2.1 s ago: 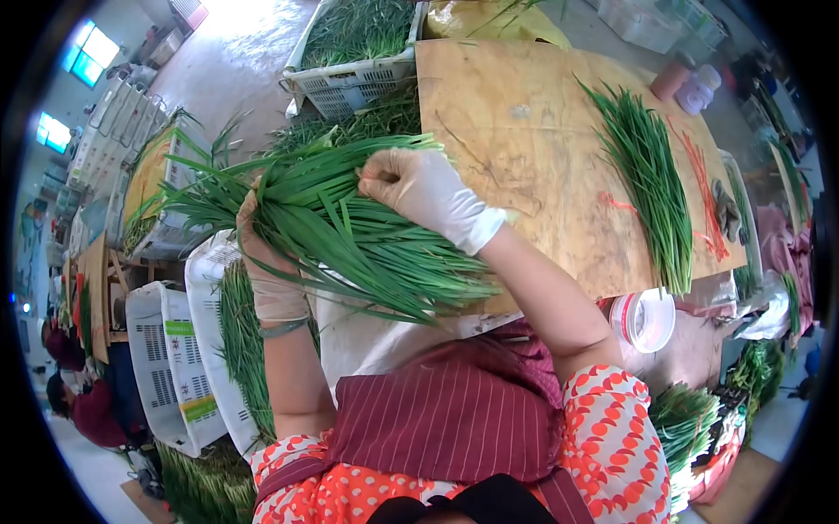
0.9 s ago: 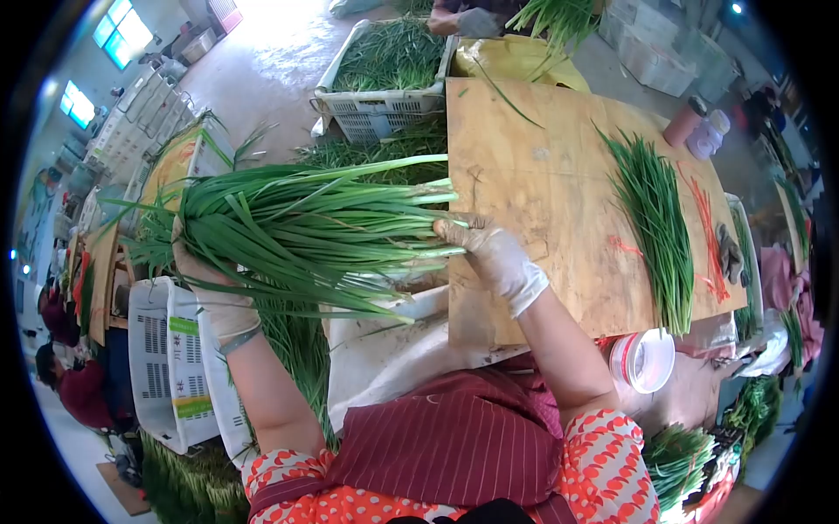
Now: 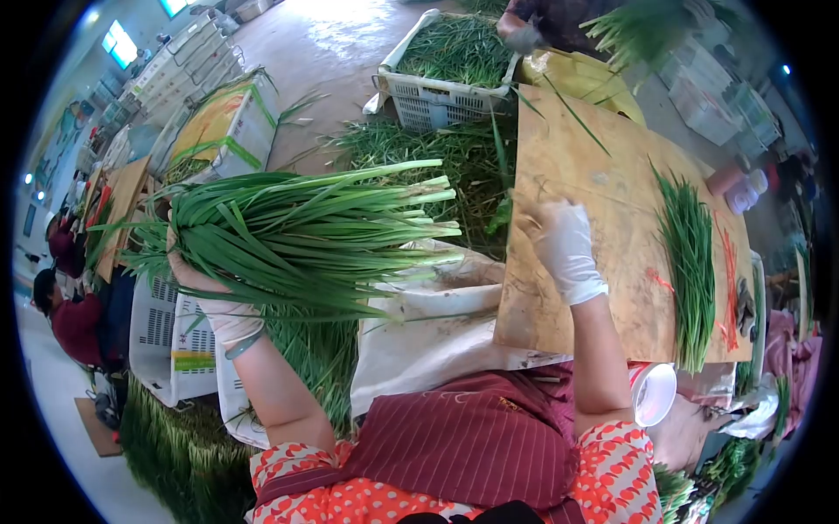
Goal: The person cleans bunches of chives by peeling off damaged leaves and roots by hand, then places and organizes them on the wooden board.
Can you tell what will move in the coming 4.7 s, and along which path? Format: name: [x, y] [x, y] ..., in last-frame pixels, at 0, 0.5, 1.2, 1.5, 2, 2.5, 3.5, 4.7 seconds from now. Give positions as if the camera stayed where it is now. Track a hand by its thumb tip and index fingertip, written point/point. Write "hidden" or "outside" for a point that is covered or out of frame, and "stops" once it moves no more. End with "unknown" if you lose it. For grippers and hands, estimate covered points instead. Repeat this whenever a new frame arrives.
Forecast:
bunch of green chives: [295, 236] [298, 240] [295, 245] [293, 244] [285, 246] [276, 242] [278, 248] [282, 253]
left hand: [171, 232]/[180, 201] [179, 231]/[186, 200] [172, 238]/[181, 208] [169, 238]/[177, 205] [167, 238]/[177, 205] [159, 244]/[172, 216] [165, 268]/[170, 244] [164, 271]/[169, 238]
right hand: [505, 203]/[505, 179] [420, 185]/[414, 187] [419, 213]/[416, 199] [447, 172]/[433, 164] [486, 152]/[471, 161] [429, 212]/[433, 208] [408, 237]/[384, 209] [440, 190]/[438, 165]

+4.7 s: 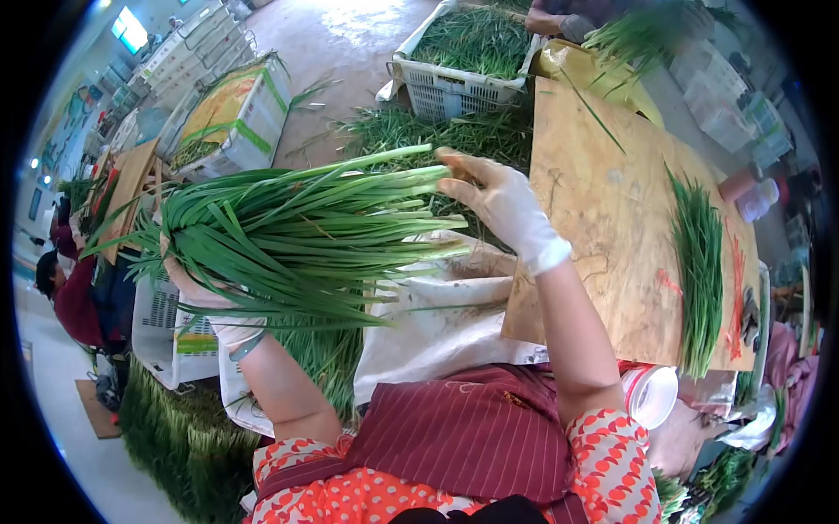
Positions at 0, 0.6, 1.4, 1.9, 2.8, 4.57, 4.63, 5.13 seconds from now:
bunch of green chives: [291, 236] [293, 248] [275, 244] [284, 237] [271, 240] [267, 254] stops
left hand: [168, 253]/[174, 219] [174, 242]/[187, 204] [154, 251]/[155, 216] [164, 233]/[165, 200] [155, 251]/[156, 218] [147, 291]/[148, 253] [148, 290]/[149, 253] [154, 293]/[156, 254]
right hand: [457, 178]/[456, 152] [416, 228]/[414, 214] [477, 168]/[480, 158] [408, 198]/[403, 202] [514, 160]/[517, 140] [404, 214]/[394, 207] [398, 205]/[383, 208] [420, 215]/[405, 213]

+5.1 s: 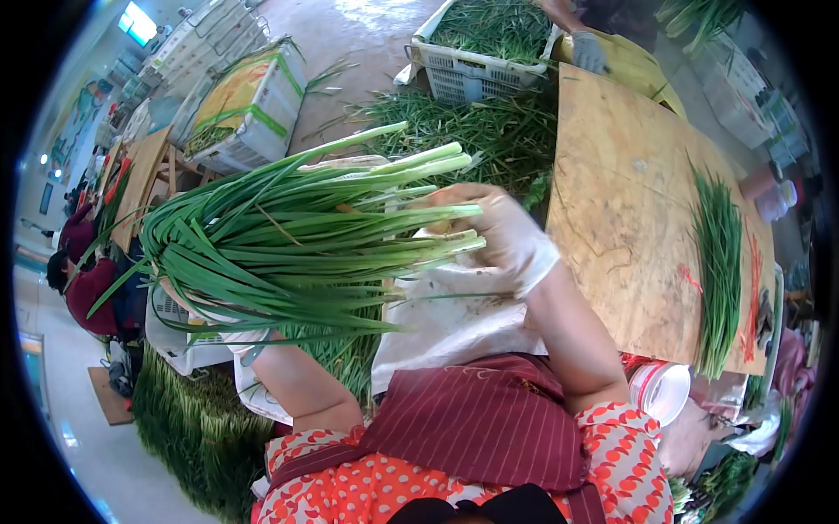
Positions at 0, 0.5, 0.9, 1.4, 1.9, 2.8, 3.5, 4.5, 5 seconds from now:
bunch of green chives: [282, 242] [294, 234] [291, 217] [301, 209] [293, 200] [295, 211] [309, 217] [306, 215] [290, 220]
left hand: [166, 283]/[168, 243] [166, 270]/[171, 231] [169, 248]/[181, 215] [178, 231]/[193, 197] [180, 215]/[200, 183] [201, 213]/[199, 201] [200, 216]/[209, 199] [191, 219]/[206, 192] [179, 227]/[189, 198]
right hand: [448, 201]/[432, 199] [422, 195]/[401, 178] [548, 150]/[542, 147] [466, 185]/[451, 168] [421, 198]/[422, 178] [486, 182]/[486, 141] [450, 168]/[448, 160] [460, 172]/[450, 173] [479, 165]/[476, 156]

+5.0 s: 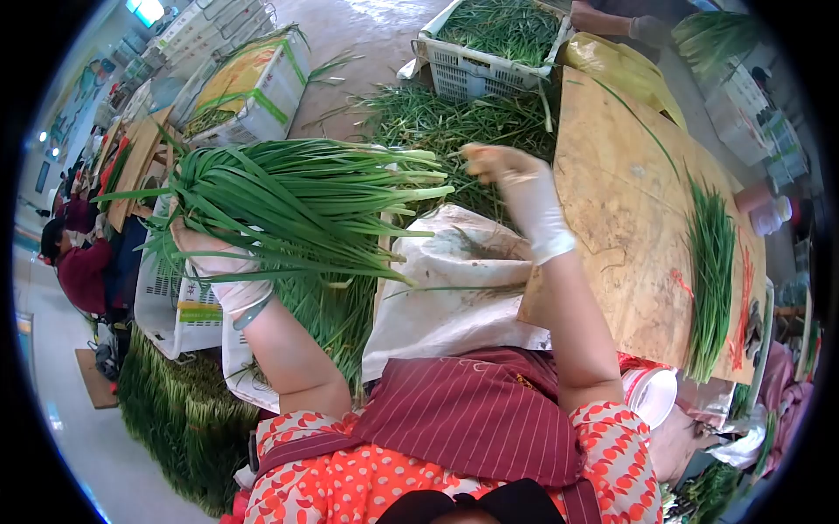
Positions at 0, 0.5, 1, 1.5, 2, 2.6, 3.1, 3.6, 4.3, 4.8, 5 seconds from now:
bunch of green chives: [291, 199] [291, 202] [274, 178] [309, 86] [371, 24] [449, 27] [514, 19] [507, 23] [451, 29] [408, 23] [388, 22]
left hand: [178, 199]/[191, 170] [182, 195]/[195, 156] [162, 171]/[177, 147] [169, 61]/[187, 39] outside outside outside outside outside outside outside
right hand: [484, 155]/[480, 146] [378, 98]/[361, 97] [569, 141]/[573, 141] [501, 110]/[477, 115] [481, 191]/[475, 164] [440, 179]/[428, 184] [462, 97]/[474, 80] [491, 192]/[485, 173] [581, 123]/[555, 116] [625, 164]/[612, 156] [593, 154]/[595, 141]

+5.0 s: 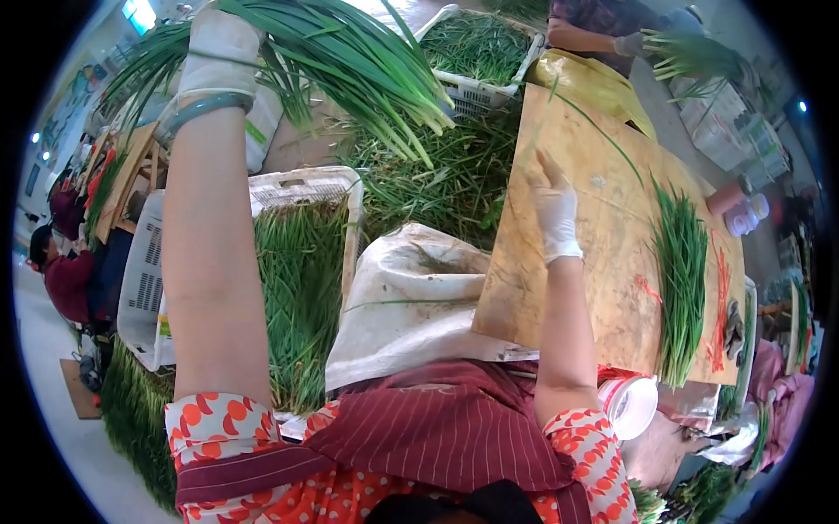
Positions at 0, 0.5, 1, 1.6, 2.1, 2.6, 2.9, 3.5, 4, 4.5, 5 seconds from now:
bunch of green chives: [334, 52] [329, 54] [336, 58] [352, 80] [347, 112] [346, 139] [346, 153] [333, 172] [299, 184] [285, 186] [273, 196]
left hand: [281, 4]/outside [245, 34]/[228, 16] [241, 31]/[234, 22] [243, 67]/[231, 51] [227, 95]/[232, 80] [207, 123]/[230, 107] [215, 137]/[238, 120] [200, 156]/[225, 136] [187, 179]/[208, 155] [177, 190]/[189, 163] [168, 198]/[180, 170]
right hand: [538, 164]/[541, 151] [460, 105]/[454, 97] [481, 151]/[490, 132] [473, 122]/[464, 117] [465, 151]/[462, 137] [462, 158]/[448, 140] [455, 160]/[444, 154] [465, 194]/[448, 204] [618, 162]/[600, 157] [419, 209]/[413, 194] [413, 250]/[409, 238]

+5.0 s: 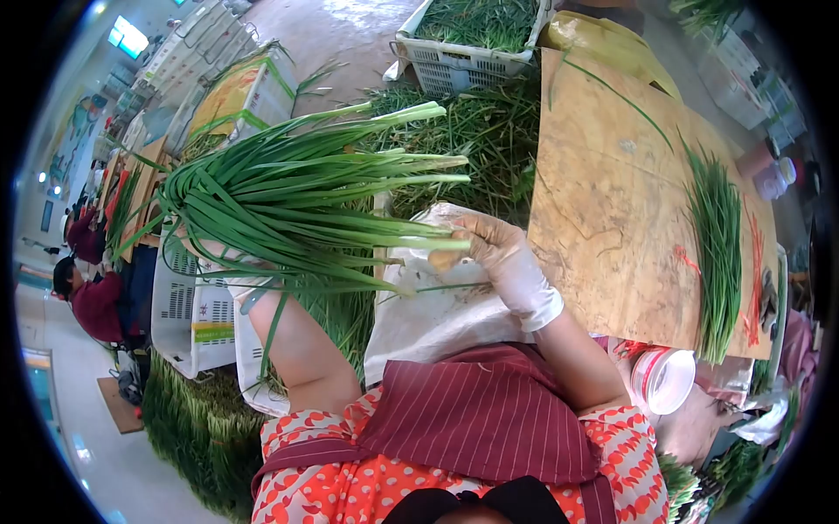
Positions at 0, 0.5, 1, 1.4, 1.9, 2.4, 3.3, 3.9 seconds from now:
bunch of green chives: [288, 199] [288, 202] [288, 208] [288, 208] [284, 208] [290, 214] [272, 229] [277, 225]
left hand: [180, 216]/[188, 185] [175, 206]/[183, 174] [182, 192]/[196, 153] [166, 215]/[176, 181] [186, 220]/[198, 190] [209, 238]/[223, 208] [198, 249]/[212, 216] [169, 234]/[184, 198]
right hand: [447, 241]/[441, 227] [459, 165]/[458, 160] [321, 142]/[310, 149] [544, 185]/[554, 157] [437, 208]/[429, 196] [458, 198]/[426, 194] [546, 145]/[528, 144] [525, 193]/[516, 189]

